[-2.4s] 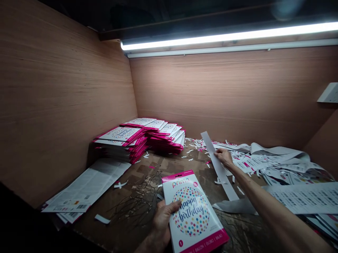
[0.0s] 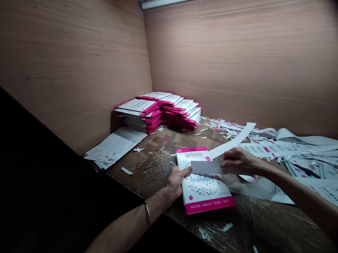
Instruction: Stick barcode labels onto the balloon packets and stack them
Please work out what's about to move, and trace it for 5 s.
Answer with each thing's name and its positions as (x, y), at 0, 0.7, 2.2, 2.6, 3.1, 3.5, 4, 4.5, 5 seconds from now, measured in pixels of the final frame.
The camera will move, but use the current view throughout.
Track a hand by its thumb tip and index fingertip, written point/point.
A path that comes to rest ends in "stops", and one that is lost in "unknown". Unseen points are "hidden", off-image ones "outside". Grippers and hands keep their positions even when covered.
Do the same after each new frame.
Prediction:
bundle of pink and white balloon packets: (203, 180) (204, 180) (208, 184) (212, 179) (239, 196) (229, 202) (224, 198) (227, 198) (223, 198)
white paper strip: (214, 167) (207, 171) (211, 173) (213, 175) (235, 183) (224, 190) (225, 191) (222, 189) (219, 186)
left hand: (194, 168)/(193, 164) (196, 168)/(195, 166) (196, 172)/(196, 164) (207, 165)/(205, 159) (202, 175)/(204, 174) (198, 170)/(195, 173) (218, 193)/(219, 192) (227, 193)/(229, 194) (215, 224)/(214, 189)

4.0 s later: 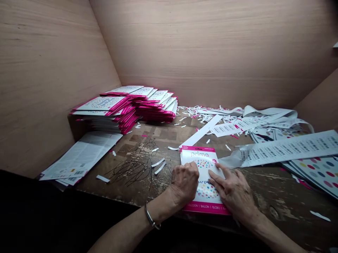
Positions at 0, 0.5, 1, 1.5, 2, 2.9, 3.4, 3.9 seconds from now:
bundle of pink and white balloon packets: (203, 180) (206, 179) (203, 180) (201, 181) stops
white paper strip: (203, 174) (201, 172) (199, 171) (195, 170) (188, 170) (194, 174) (195, 174) (197, 173)
left hand: (198, 177)/(197, 177) (205, 174)/(206, 175) (197, 205)/(194, 174) (180, 169)/(181, 175) (171, 164)/(170, 167) (189, 187)/(190, 176) (186, 196)/(193, 177) (186, 197)/(193, 177)
right hand: (212, 180)/(209, 173) (205, 186)/(199, 169) (205, 187)/(200, 169) (205, 188)/(200, 170) (204, 189)/(198, 171) (201, 190)/(195, 172) (201, 190)/(195, 171) (212, 193)/(202, 176)

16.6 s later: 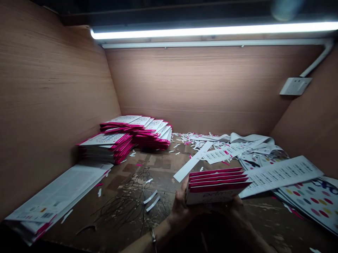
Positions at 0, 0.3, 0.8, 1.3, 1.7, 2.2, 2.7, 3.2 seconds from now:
bundle of pink and white balloon packets: (217, 187) (212, 185) (206, 187) (203, 188) (185, 195) (156, 200) (167, 202) (168, 204)
white paper strip: (194, 161) (194, 161) (194, 161) (194, 161) (194, 162) (194, 162) (195, 165) (191, 176)
left hand: (208, 212)/(200, 181) (204, 206)/(201, 191) (197, 204)/(194, 193) (197, 201)/(193, 186) (178, 189)/(180, 182) (151, 195)/(151, 190) (160, 198)/(161, 192) (161, 200)/(161, 195)
right hand: (213, 202)/(217, 191) (209, 201)/(212, 186) (206, 203)/(205, 182) (212, 199)/(211, 182) (196, 189)/(192, 185) (189, 175)/(185, 167) (192, 176)/(192, 173) (196, 179)/(191, 174)

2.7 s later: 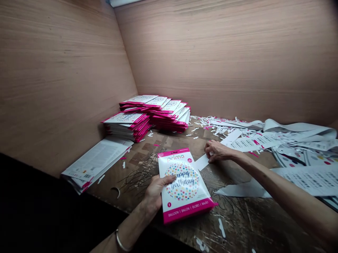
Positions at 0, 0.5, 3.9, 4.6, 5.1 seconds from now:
bundle of pink and white balloon packets: (183, 184) (184, 186) (182, 188) (207, 190) (204, 191)
white paper strip: (214, 151) (208, 162) (198, 170) (206, 176) (207, 186)
left hand: (176, 179)/(177, 174) (177, 181)/(177, 176) (177, 180)/(175, 171) (194, 185)/(196, 177) (199, 185)/(196, 173)
right hand: (210, 162)/(210, 159) (213, 165)/(209, 160) (203, 154)/(202, 161) unknown

